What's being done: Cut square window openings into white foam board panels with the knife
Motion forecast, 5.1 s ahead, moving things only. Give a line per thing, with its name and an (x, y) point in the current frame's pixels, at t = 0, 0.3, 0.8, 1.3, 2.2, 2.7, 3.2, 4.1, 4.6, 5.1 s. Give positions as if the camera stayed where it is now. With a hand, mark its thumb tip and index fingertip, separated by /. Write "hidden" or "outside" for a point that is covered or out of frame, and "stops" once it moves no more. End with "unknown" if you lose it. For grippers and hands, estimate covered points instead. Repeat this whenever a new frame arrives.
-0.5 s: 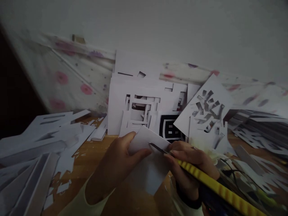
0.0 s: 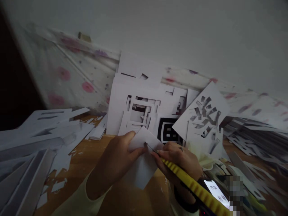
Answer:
small white foam board panel: (142, 157) (142, 156) (136, 151) (139, 161) (135, 161) (135, 161) (135, 161) (137, 161) (137, 162) (136, 156)
yellow and black utility knife: (185, 179) (184, 180) (162, 171) (154, 179) (149, 165) (148, 166) (148, 166) (147, 166) (146, 167) (166, 193)
left hand: (145, 144)/(137, 148) (144, 147)/(132, 151) (136, 145)/(134, 144) (142, 158)/(142, 154) (139, 162)/(139, 154) (139, 161)/(139, 155) (139, 163)/(140, 154) (141, 161)/(139, 153) (142, 162)/(139, 155) (140, 151)/(138, 148)
right hand: (153, 152)/(159, 158) (153, 154)/(158, 161) (143, 174)/(149, 151) (153, 190)/(154, 172) (148, 171)/(145, 168) (147, 172)/(145, 167) unknown

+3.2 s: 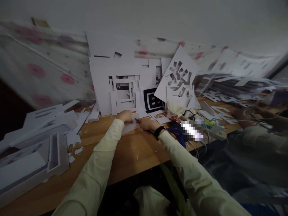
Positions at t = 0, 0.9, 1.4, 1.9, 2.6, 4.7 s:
small white foam board panel: (130, 124) (131, 123) (131, 123) (129, 120) (138, 117) (137, 119)
yellow and black utility knife: (139, 123) (139, 123) (138, 124) (153, 131) (154, 121) (149, 122)
left hand: (133, 123)/(133, 119) (134, 122)/(132, 118) (134, 122)/(132, 119) (130, 114)/(129, 115) (138, 111)/(136, 112) (136, 110)/(134, 110)

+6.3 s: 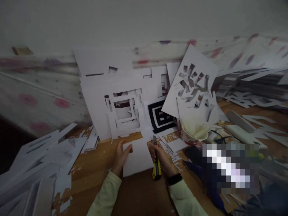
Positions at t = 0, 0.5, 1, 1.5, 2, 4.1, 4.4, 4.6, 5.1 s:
small white foam board panel: (137, 157) (133, 154) (135, 157) (138, 160) (139, 160) (142, 169) (139, 162) (140, 160) (148, 164)
yellow and black utility knife: (156, 160) (156, 161) (155, 158) (158, 156) (157, 142) (161, 161) (160, 162) (160, 162) (161, 158)
left hand: (132, 143)/(128, 141) (127, 143)/(123, 145) (129, 146)/(126, 143) (131, 146)/(130, 145) (141, 156)/(132, 146) (146, 146)/(139, 154) (144, 145)/(134, 149) (144, 142)/(136, 148) (146, 157)/(144, 159)
right hand: (150, 144)/(153, 146) (150, 146)/(156, 148) (152, 149)/(156, 146) (154, 146)/(156, 143) (151, 156)/(153, 147) (147, 152)/(152, 155) unknown

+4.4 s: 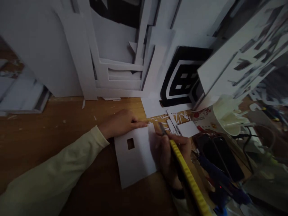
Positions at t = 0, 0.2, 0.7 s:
small white foam board panel: (136, 154) (140, 154) (157, 166)
yellow and black utility knife: (175, 161) (171, 158) (175, 154)
left hand: (149, 125)/(129, 128) (152, 123)/(133, 129) (160, 161)/(153, 161)

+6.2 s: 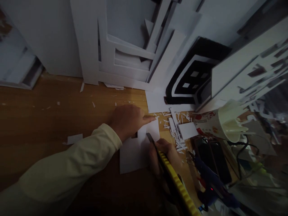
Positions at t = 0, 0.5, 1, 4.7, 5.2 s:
yellow and black utility knife: (172, 175) hidden hidden (172, 163) (175, 164)

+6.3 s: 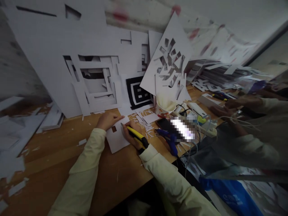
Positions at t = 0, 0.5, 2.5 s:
small white foam board panel: (118, 134) (119, 133) (127, 143)
yellow and black utility knife: (135, 134) (137, 131) (144, 124)
left hand: (125, 117)/(115, 124) (126, 115)/(117, 123) (131, 125)/(128, 130)
right hand: (123, 126)/(124, 128) (125, 123)/(127, 128) (133, 121)/(131, 129)

